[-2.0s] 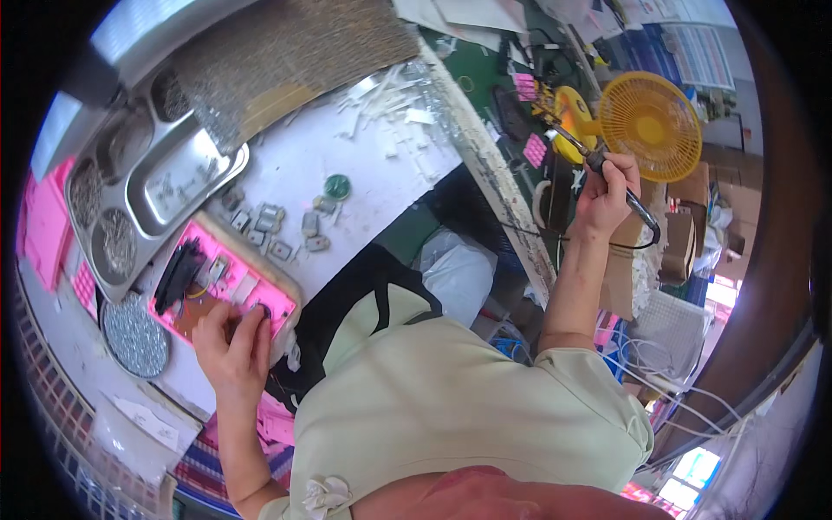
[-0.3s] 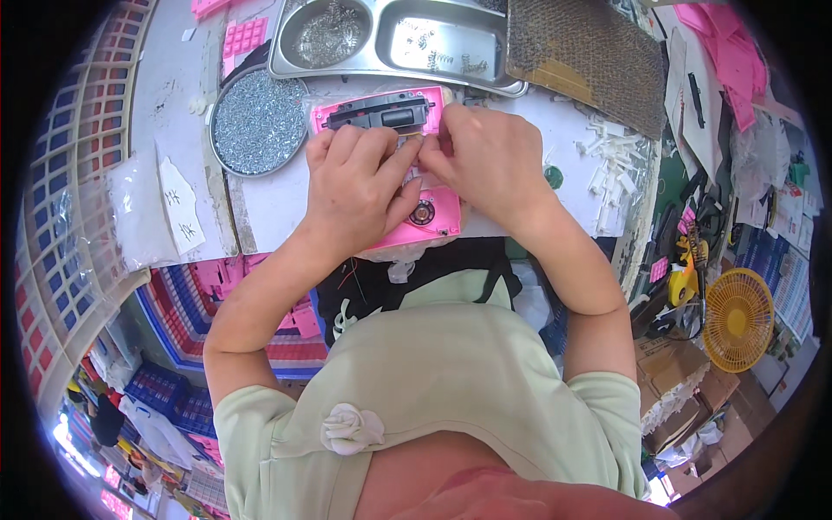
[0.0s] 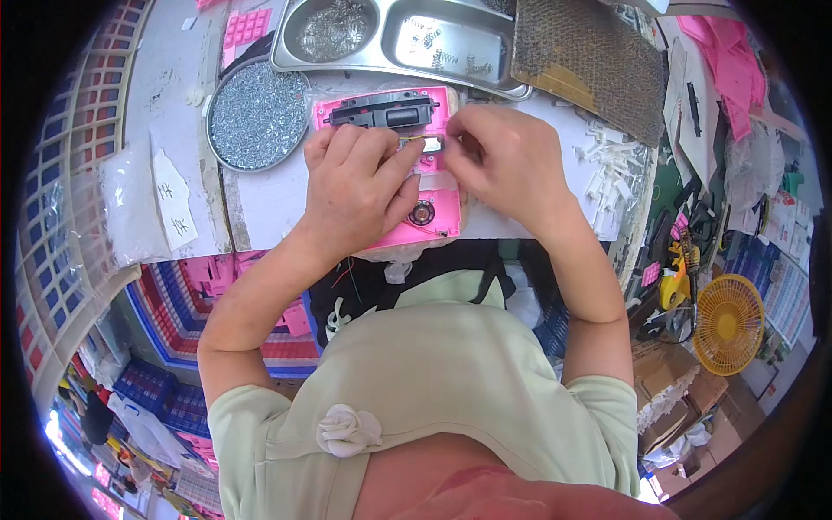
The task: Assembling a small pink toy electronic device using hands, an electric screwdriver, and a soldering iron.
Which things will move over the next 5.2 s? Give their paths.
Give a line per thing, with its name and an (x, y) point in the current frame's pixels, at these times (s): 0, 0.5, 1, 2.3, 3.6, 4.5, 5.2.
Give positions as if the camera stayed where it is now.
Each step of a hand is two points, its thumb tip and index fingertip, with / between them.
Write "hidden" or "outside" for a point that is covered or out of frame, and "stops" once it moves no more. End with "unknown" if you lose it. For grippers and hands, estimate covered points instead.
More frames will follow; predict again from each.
pink toy housing with electronics: (387, 166) (387, 168) (389, 169) (398, 175) (397, 163) (398, 195) (398, 195)
pink plastic back cover: hidden hidden hidden hidden (746, 76) (355, 71) (316, 105)
left hand: (410, 180)/(417, 144) (410, 174)/(423, 137) (413, 174)/(422, 140) (405, 137)/(411, 123) (375, 167)/(402, 140) (286, 93)/(301, 54) (254, 111)/(231, 69)
right hand: (452, 145)/(457, 136) (449, 153)/(447, 139) (444, 143)/(463, 139) (433, 142)/(442, 127) (761, 99)/(764, 100) (464, 128)/(493, 37) (470, 193)/(479, 144)

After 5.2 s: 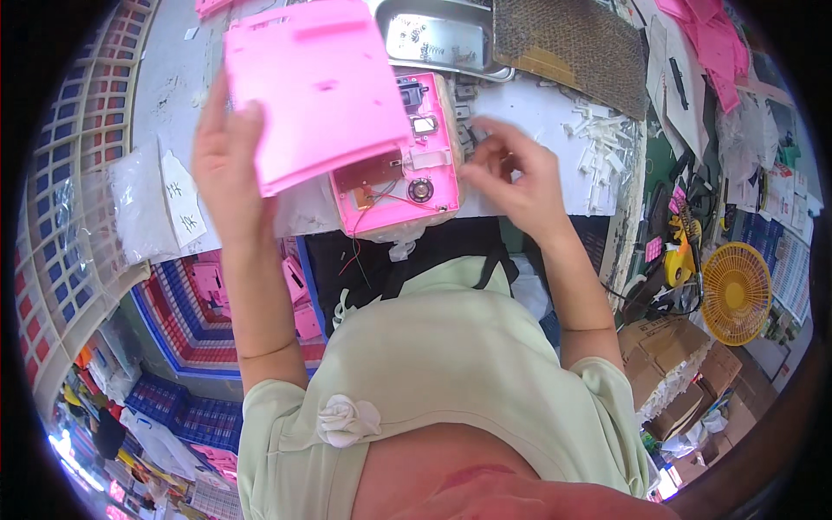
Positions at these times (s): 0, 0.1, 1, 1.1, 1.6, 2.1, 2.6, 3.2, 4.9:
pink toy housing with electronics: (397, 162) (393, 155) (387, 216) (387, 216) (387, 216) hidden hidden hidden hidden
pink plastic back cover: (316, 94) (281, 99) (409, 113) (417, 137) (394, 148) (388, 151) stops
left hand: (260, 102)/(236, 69) (215, 114)/(201, 84) (369, 135)/(333, 71) (382, 157)/(350, 91) (354, 172)/(324, 119) (350, 178)/(331, 141) (255, 124)/(247, 123) (304, 176)/(290, 173) (248, 120)/(243, 119)
right hand: (464, 171)/(469, 125) (450, 172)/(446, 140) (471, 163)/(487, 105) (468, 187)/(482, 130) (442, 193)/(446, 139) (434, 193)/(428, 135) (370, 107)/(352, 78) (327, 163)/(302, 130) (254, 102)/(261, 93)

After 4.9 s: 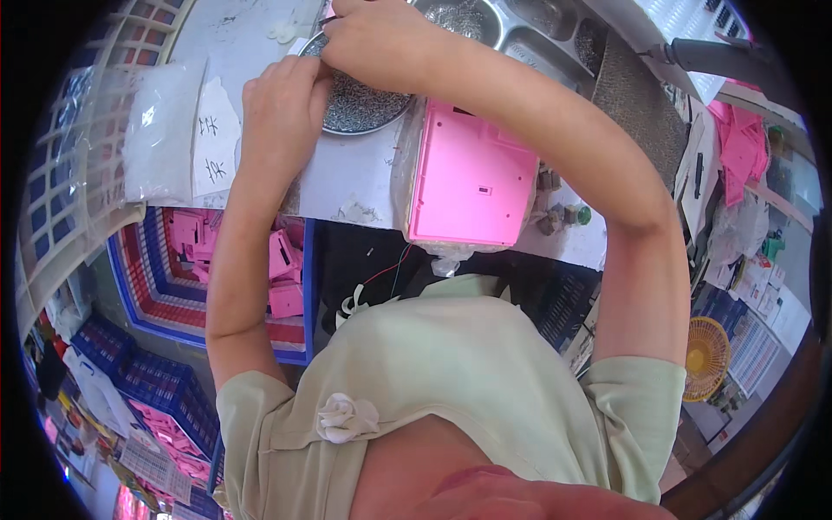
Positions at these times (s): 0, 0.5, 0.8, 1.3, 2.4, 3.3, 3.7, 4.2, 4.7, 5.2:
left hand: (333, 77)/(325, 74) (439, 122)/(415, 124) (442, 126)/(421, 126) (371, 85)/(341, 89) (368, 75)/(351, 77) (423, 118)/(381, 115) (360, 80)/(338, 63) (355, 76)/(343, 67) (354, 59)/(330, 68) (440, 266)/(428, 252)
right hand: (342, 60)/(349, 54) (538, 97)/(536, 85) (536, 118)/(537, 111) (541, 118)/(539, 111) (357, 28)/(362, 26) (529, 181)/(532, 175) (524, 182)/(525, 181) (530, 174)/(534, 169) (502, 217)/(514, 203) (725, 63)/(711, 22)

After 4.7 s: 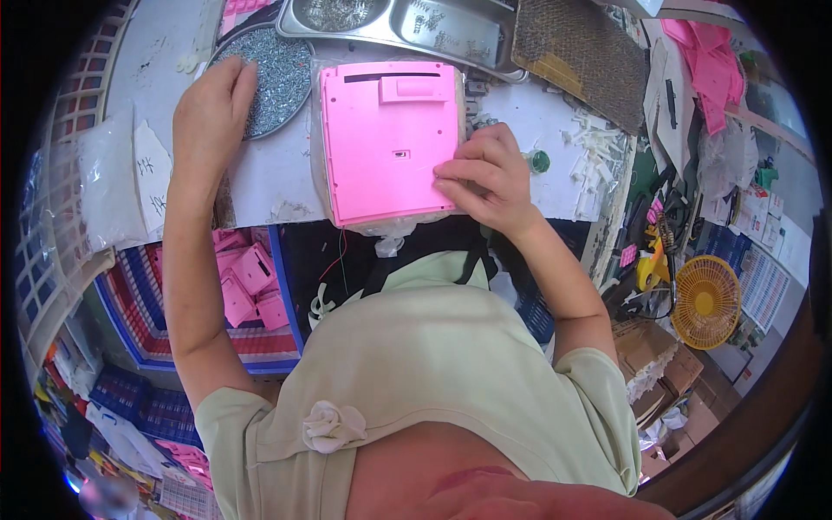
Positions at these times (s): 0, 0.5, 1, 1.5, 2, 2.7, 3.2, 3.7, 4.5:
gray electric screwdriver: hidden hidden (672, 238) (650, 178) (645, 227) (610, 259) (600, 264) (572, 301) (580, 194)
left hand: (252, 67)/(236, 82) (370, 248)/(352, 236) (423, 235)/(414, 213) (303, 100)/(288, 86) (249, 75)/(237, 78) (242, 70)/(228, 79) (325, 121)/(322, 109) (396, 171)/(385, 166) (391, 182)/(387, 168)

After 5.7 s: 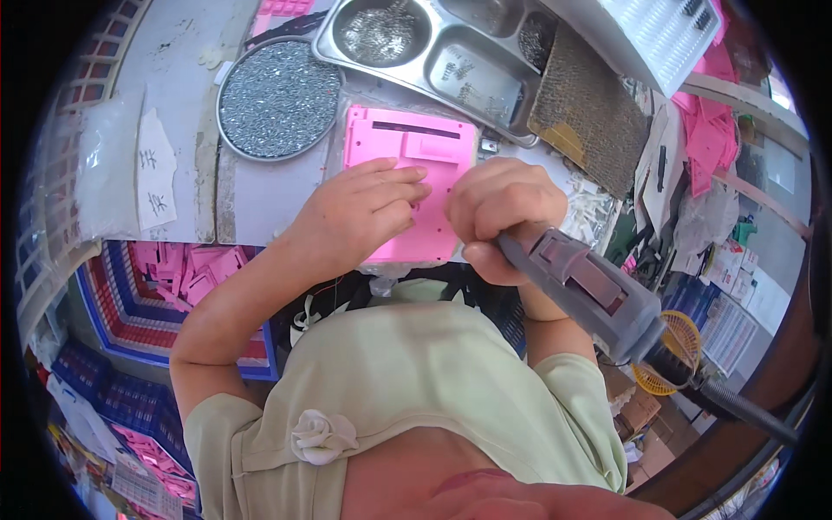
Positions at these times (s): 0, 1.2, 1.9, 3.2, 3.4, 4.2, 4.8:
pink plastic back cover: (408, 182) (329, 179) (348, 187) (306, 229) (306, 229) (306, 229) (331, 241)
gray electric screwdriver: (572, 279) (534, 166) (495, 84) (487, 298) (476, 294) (463, 357) (449, 357)
left hand: (399, 223)/(398, 213) (363, 207)/(355, 190) (370, 217)/(358, 217) (365, 239)/(351, 233) (318, 222)/(296, 222) (360, 246)/(342, 241) (359, 278)/(369, 217)
right hand: (455, 243)/(482, 229) (451, 244)/(453, 143) (343, 90)/(376, 79) (399, 325)/(408, 248) (362, 304)/(388, 253) (387, 371)/(379, 299) (340, 333)/(357, 315)

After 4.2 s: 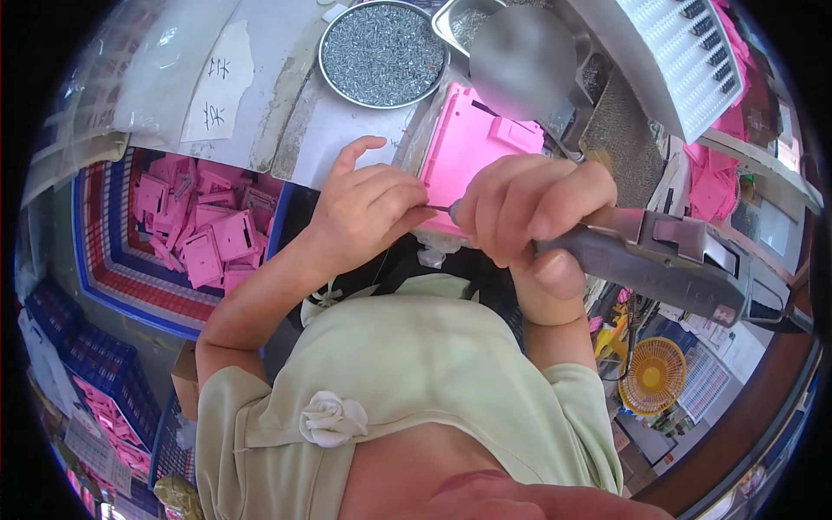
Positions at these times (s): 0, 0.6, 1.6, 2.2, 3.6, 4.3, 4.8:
pink plastic back cover: (474, 159) (477, 170) (571, 189) (567, 189) (562, 194) (230, 204) hidden
gray electric screwdriver: (624, 256) (543, 304) (641, 205) (664, 248) (645, 289) (696, 283) (713, 187)
left hand: (427, 211)/(420, 198) (413, 245)/(443, 185) (470, 208)/(496, 187) (470, 206)/(494, 186) (478, 206)/(497, 186) (199, 220)/(196, 217) unknown
right hand: (550, 276)/(544, 215) (431, 275)/(456, 256) (587, 169)/(598, 165) (610, 214)/(620, 190) (574, 253)/(585, 237) (665, 266)/(670, 228) (672, 175)/(668, 129)

